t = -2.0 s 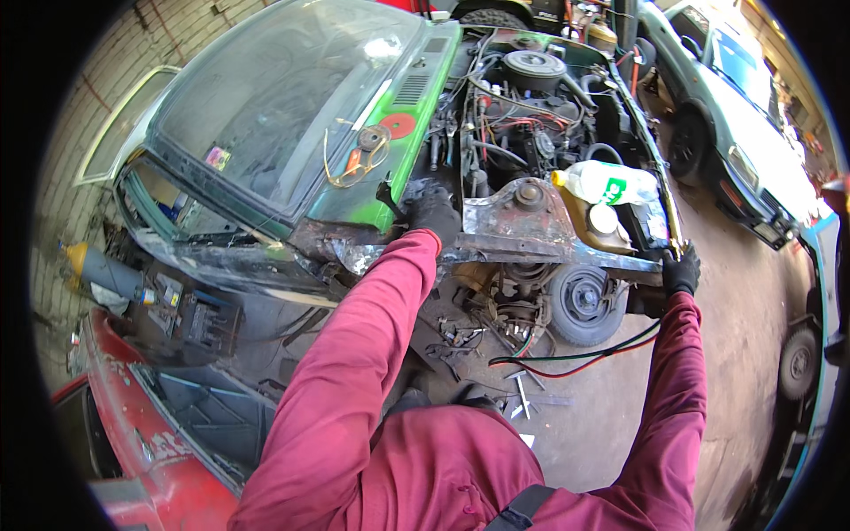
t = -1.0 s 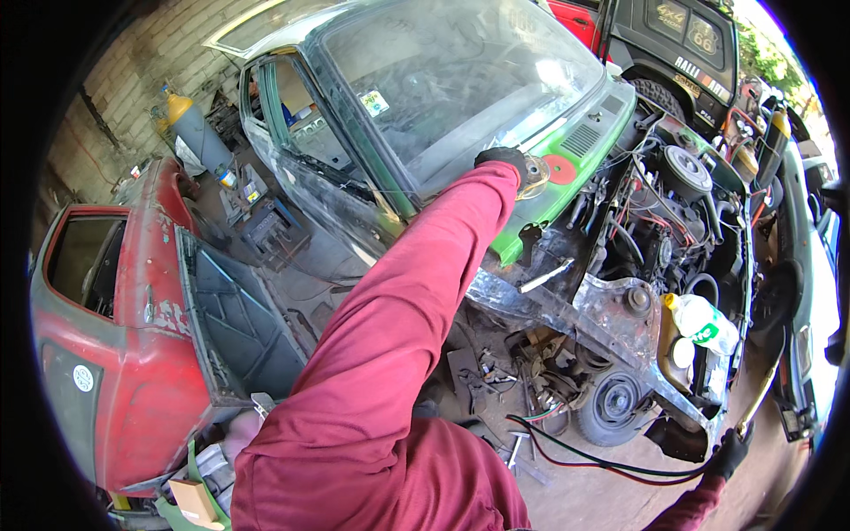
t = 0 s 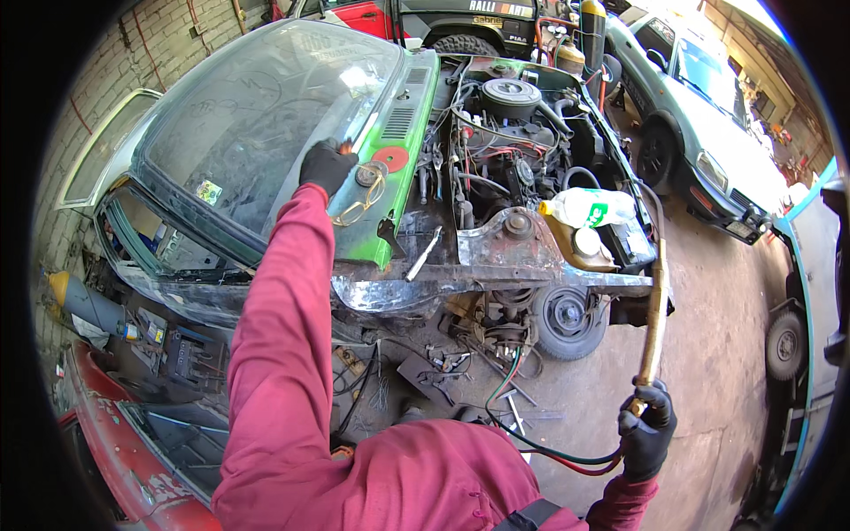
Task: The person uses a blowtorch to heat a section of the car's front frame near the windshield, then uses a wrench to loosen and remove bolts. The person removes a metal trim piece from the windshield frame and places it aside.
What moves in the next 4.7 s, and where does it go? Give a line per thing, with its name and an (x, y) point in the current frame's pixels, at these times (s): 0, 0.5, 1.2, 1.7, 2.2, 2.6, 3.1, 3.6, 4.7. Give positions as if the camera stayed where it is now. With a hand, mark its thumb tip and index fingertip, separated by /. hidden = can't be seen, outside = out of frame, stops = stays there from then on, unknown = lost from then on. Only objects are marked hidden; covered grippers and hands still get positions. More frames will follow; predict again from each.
brass gas blowtorch: (657, 312) (495, 353) (442, 403) (438, 412) (411, 419) (397, 421) (400, 422) (422, 409) (423, 406)
small orange lighter: (345, 149) (359, 356) (362, 394) (365, 394) hidden hidden hidden hidden hidden
left hand: (354, 155)/(340, 158) (364, 349)/(364, 344) (339, 381)/(360, 379) (340, 378)/(360, 381) (396, 425)/(405, 428) (396, 422)/(398, 429) (403, 425)/(404, 434) (465, 449)/(456, 433) (463, 445)/(461, 429)
right hand: (620, 419)/(636, 393) (545, 462)/(545, 435) (514, 445)/(500, 437) (504, 458)/(494, 450) (452, 464)/(451, 452) (438, 451)/(438, 440) (440, 449)/(440, 447) (465, 425)/(463, 426) (472, 418)/(469, 421)

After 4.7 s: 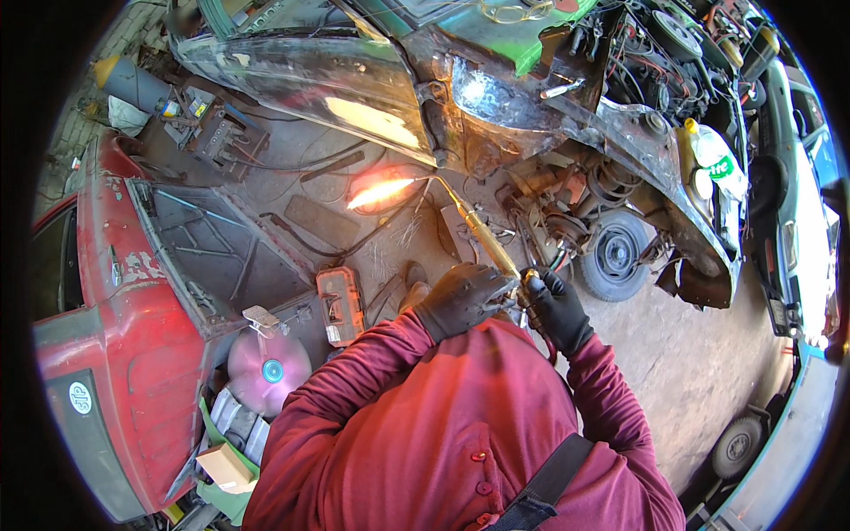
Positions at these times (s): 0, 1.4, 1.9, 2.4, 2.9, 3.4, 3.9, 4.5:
brass gas blowtorch: (485, 238) (500, 244) (501, 242) (502, 243) (503, 244) (501, 262) (503, 271) (509, 258)
small orange lighter: hidden hidden hidden hidden (465, 276) (398, 237) (401, 228) (505, 302)
left hand: (505, 303)/(512, 284) (516, 305)/(524, 289) (517, 307)/(525, 288) (521, 305)/(527, 288) (491, 277)/(485, 260) (391, 214)/(410, 222) (397, 225)/(413, 226) (519, 320)/(525, 288)
right hand: (532, 277)/(521, 281) (546, 280)/(533, 287) (545, 282)/(532, 286) (548, 279)/(534, 285) (550, 288)/(540, 291) (563, 307)/(548, 303) (551, 308)/(542, 306) (543, 287)/(530, 290)

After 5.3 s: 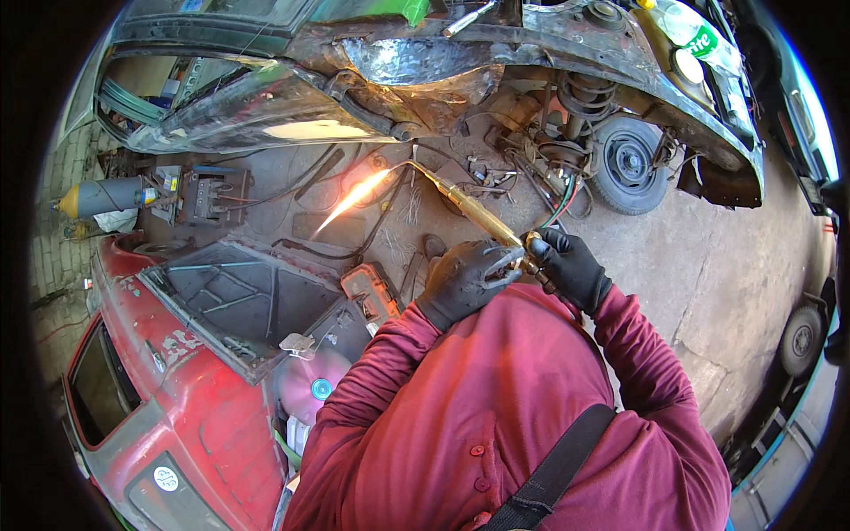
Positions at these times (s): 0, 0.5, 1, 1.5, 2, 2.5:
brass gas blowtorch: (483, 218) (482, 216) (482, 212) (482, 211) (481, 207) (464, 200)
left hand: (514, 273)/(518, 251) (514, 273)/(517, 247) (514, 272)/(513, 243) (487, 225)/(488, 236) (478, 202)/(482, 209) (465, 205)/(468, 211)
right hand: (532, 239)/(522, 247) (532, 240)/(520, 249) (532, 237)/(520, 244) (528, 241)/(519, 242) (525, 254)/(502, 246) (496, 258)/(478, 236)

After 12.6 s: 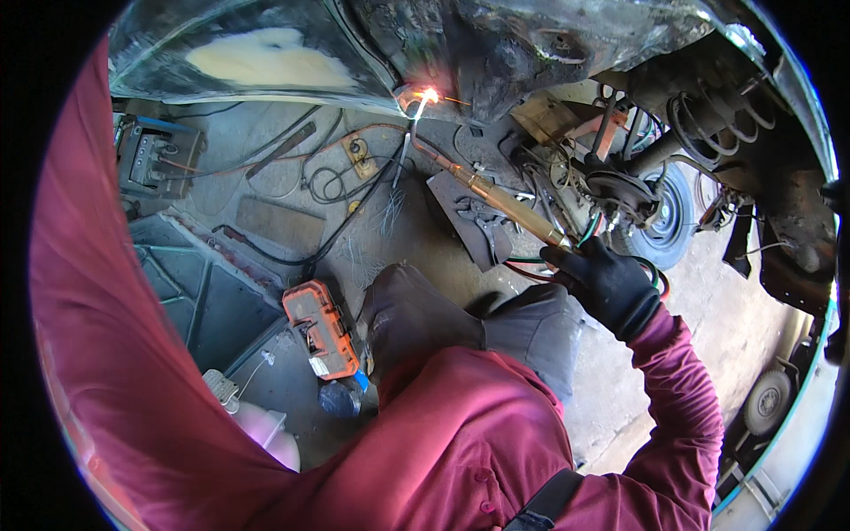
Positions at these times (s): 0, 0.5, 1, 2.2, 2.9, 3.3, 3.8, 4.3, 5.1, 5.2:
brass gas blowtorch: (502, 200) (502, 190) (496, 186) (503, 180) (502, 182) (504, 181) (487, 182) stops
right hand: (569, 280)/(550, 253) (549, 271)/(541, 245) (546, 265)/(537, 242) (550, 263)/(541, 232) (548, 266)/(540, 234) (548, 268)/(541, 235) (528, 266)/(523, 237) (524, 267)/(518, 241) (526, 256)/(520, 232) (525, 256)/(519, 233)

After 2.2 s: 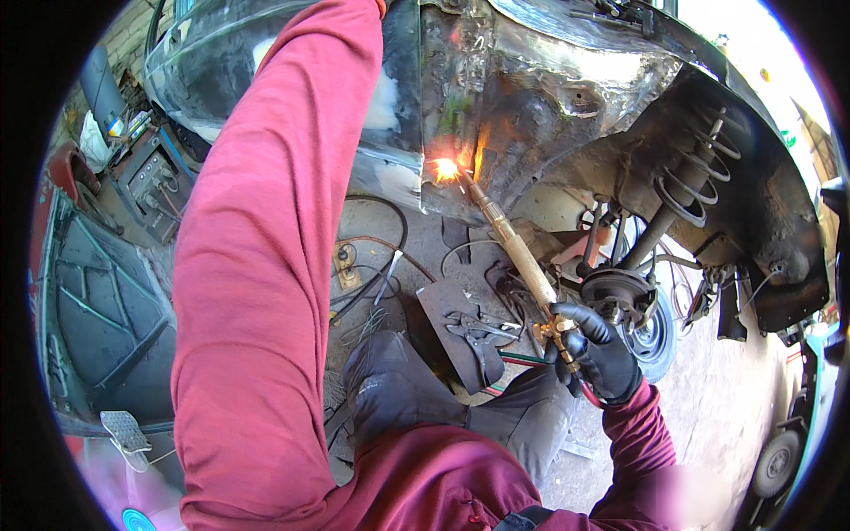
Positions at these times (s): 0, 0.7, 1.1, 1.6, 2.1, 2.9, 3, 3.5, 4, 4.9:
brass gas blowtorch: (518, 252) (517, 254) (518, 254) (500, 256) (494, 265) (494, 263) (494, 262) (494, 265) stops
right hand: (573, 336)/(556, 311) (572, 338)/(556, 313) (572, 342)/(556, 315) (547, 346)/(536, 321) (535, 360)/(528, 330) (535, 350)/(529, 322) (535, 350)/(528, 323) (535, 357)/(529, 329) stops

